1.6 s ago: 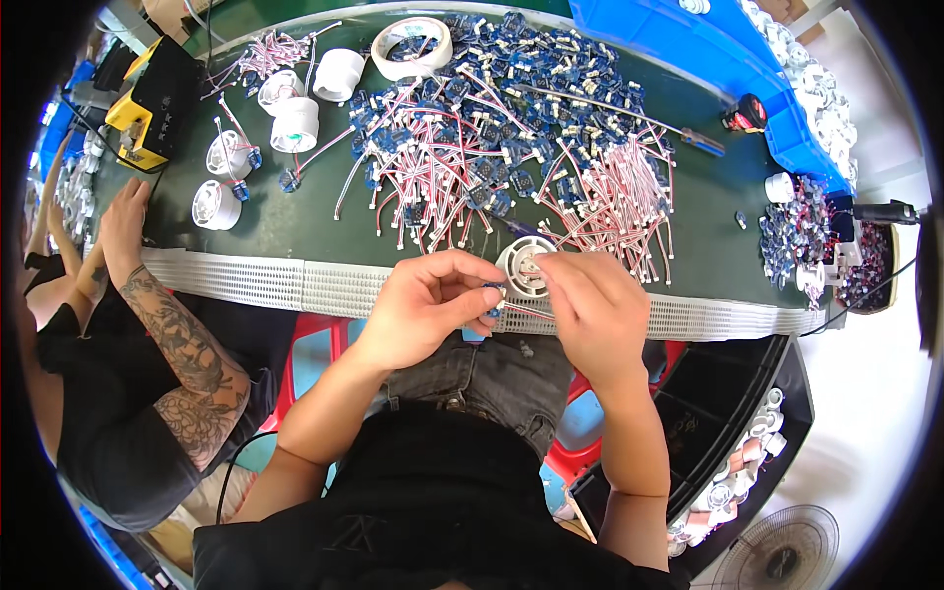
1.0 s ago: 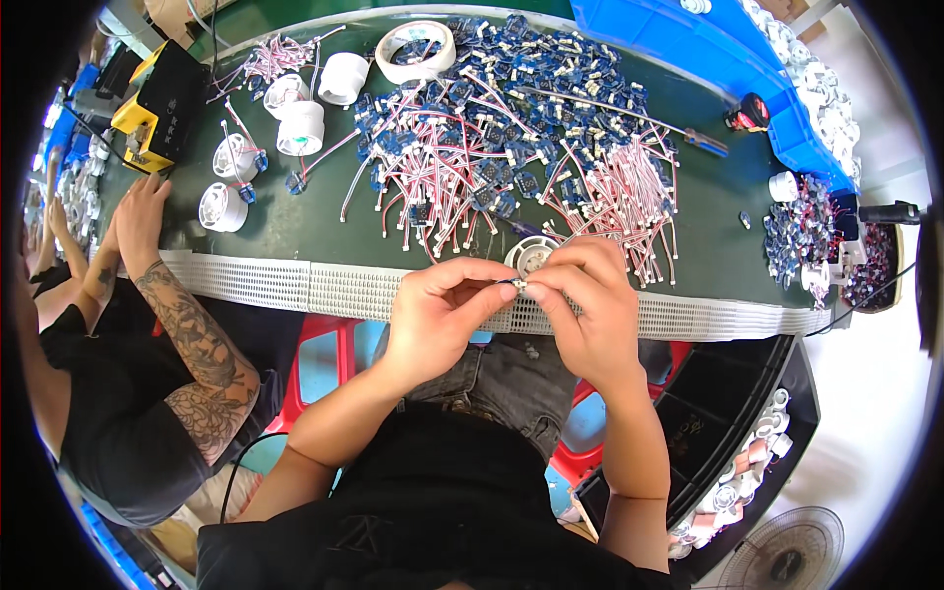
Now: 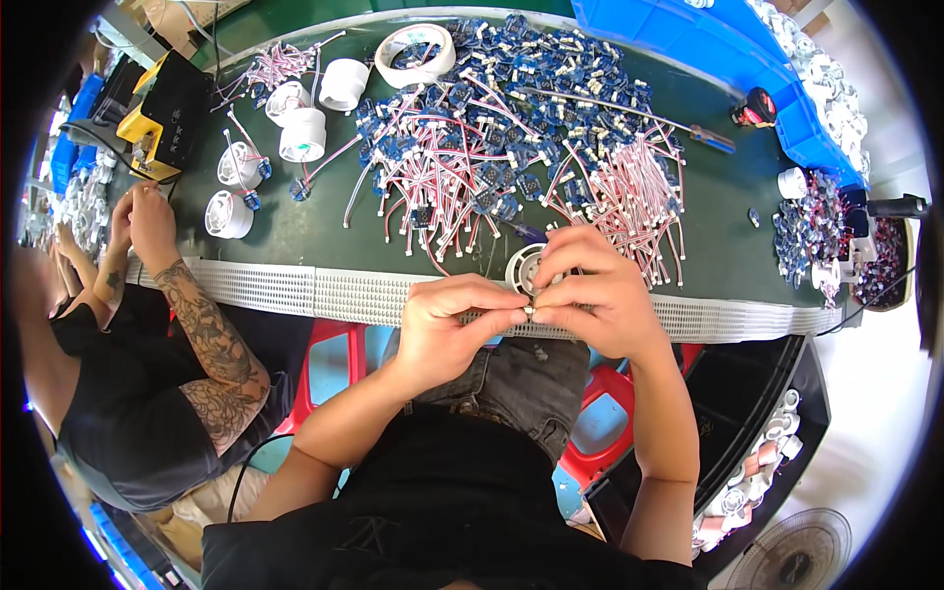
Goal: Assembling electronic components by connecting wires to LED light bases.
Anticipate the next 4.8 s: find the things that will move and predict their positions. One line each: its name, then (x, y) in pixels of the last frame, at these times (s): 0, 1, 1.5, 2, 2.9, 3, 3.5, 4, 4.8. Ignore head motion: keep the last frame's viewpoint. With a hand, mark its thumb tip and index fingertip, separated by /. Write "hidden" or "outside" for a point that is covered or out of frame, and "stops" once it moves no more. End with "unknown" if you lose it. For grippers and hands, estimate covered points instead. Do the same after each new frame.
white round LED base: (528, 271) (516, 267) (483, 341) (243, 173) stops
white round LED base: hidden hidden hidden hidden (703, 404) (648, 388) (555, 335) (547, 300) (525, 267)
small blue circuit board with wire: (527, 310) (514, 311) (415, 292) hidden hidden hidden (246, 201) stops
left hand: (517, 316)/(521, 304) (523, 326)/(519, 315) (438, 284)/(441, 272) (231, 196)/(237, 177) (546, 394)/(551, 307) (604, 436)/(633, 340) (540, 362)/(544, 296) (531, 326)/(548, 262) (349, 180)/(349, 166)
right hand: (536, 316)/(539, 306) (539, 335)/(545, 312) (632, 274)/(630, 271) (825, 405)/(826, 405) (687, 443)/(734, 365) (643, 429)/(666, 337) (596, 354)/(586, 300) (581, 327)/(568, 305) (551, 267)/(549, 244)

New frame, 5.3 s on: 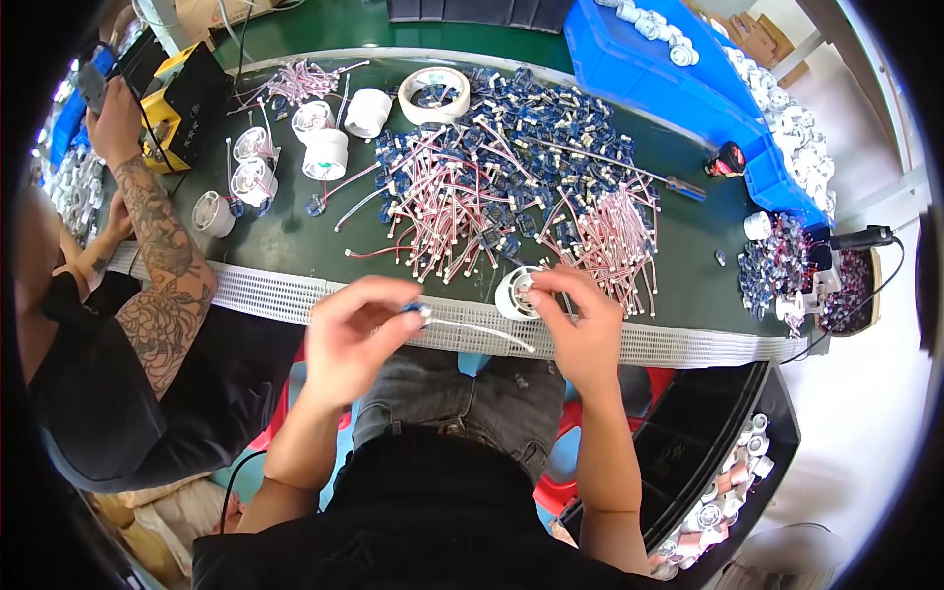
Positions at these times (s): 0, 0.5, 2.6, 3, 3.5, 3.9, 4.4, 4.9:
white round LED base: (519, 294) (529, 296) (520, 294) (519, 298) (528, 289) (301, 208) (271, 168) (271, 168)
small blue circuit board with wire: (415, 310) (488, 304) (512, 315) (512, 330) (499, 297) (265, 223) hidden hidden
left hand: (418, 318)/(420, 297) (486, 310)/(490, 299) (510, 333)/(510, 323) (509, 344)/(511, 333) (486, 315)/(487, 304) (252, 231)/(253, 214) (268, 197)/(257, 179) (282, 243)/(275, 231)
right hand: (536, 295)/(538, 279) (538, 302)/(542, 293) (515, 344)/(532, 326) (514, 359)/(531, 336) (569, 375)/(562, 311) (744, 433)/(714, 397) (751, 447)/(761, 435) (749, 439)/(759, 436)

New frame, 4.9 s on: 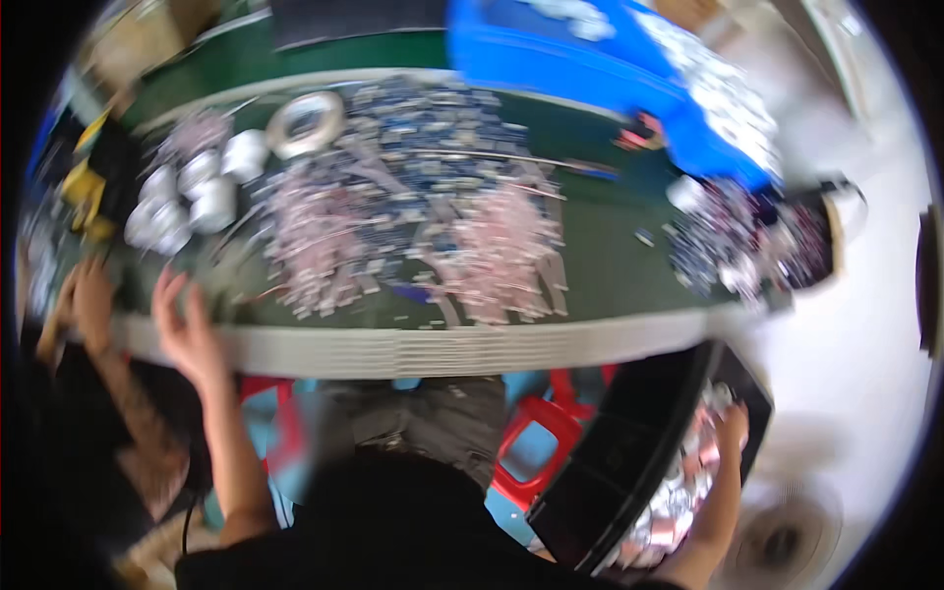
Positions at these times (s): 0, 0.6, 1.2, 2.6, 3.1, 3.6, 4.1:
white round LED base: hidden (397, 332) (384, 321) (411, 336) (421, 332) (428, 318) (688, 275)
left hand: (187, 292)/(180, 282) (401, 377)/(379, 304) (374, 349)/(361, 294) (416, 362)/(405, 301) (415, 358)/(406, 300) (435, 355)/(427, 303) (687, 306)/(700, 272)
right hand: (712, 409)/(724, 405) (421, 373)/(421, 301) (391, 350)/(395, 303) (425, 321)/(431, 299) (425, 329)/(430, 302) (719, 243)/(718, 246) (780, 186)/(795, 197)

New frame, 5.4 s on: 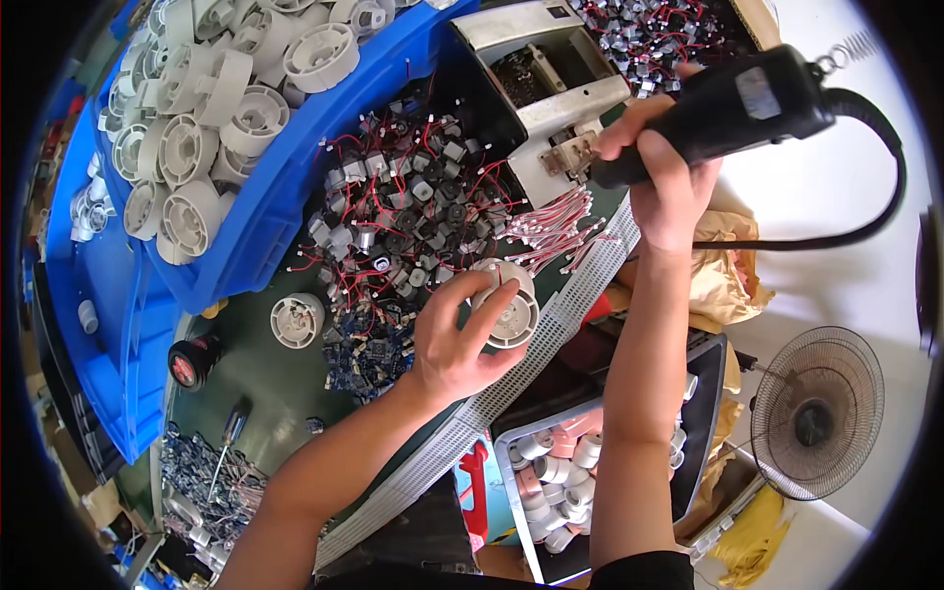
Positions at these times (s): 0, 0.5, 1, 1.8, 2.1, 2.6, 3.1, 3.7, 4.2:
black electric screwdriver: (723, 114) (710, 135) (718, 141) (705, 162) (747, 216) (711, 346) (678, 355) (663, 397) (626, 425)
left hand: (514, 329)/(511, 285) (512, 328)/(510, 285) (512, 326)/(509, 282) (515, 327)/(512, 284) (518, 331)/(512, 300) (524, 333)/(507, 303) (531, 333)/(512, 302) (530, 335)/(513, 304) (531, 332)/(520, 305)
right hand: (641, 128)/(670, 62) (626, 103)/(660, 76) (646, 98)/(688, 64) (636, 117)/(675, 91) (715, 174)/(747, 120) (694, 407)/(760, 201) (671, 399)/(750, 216) (605, 382)/(694, 304) (605, 394)/(674, 316)

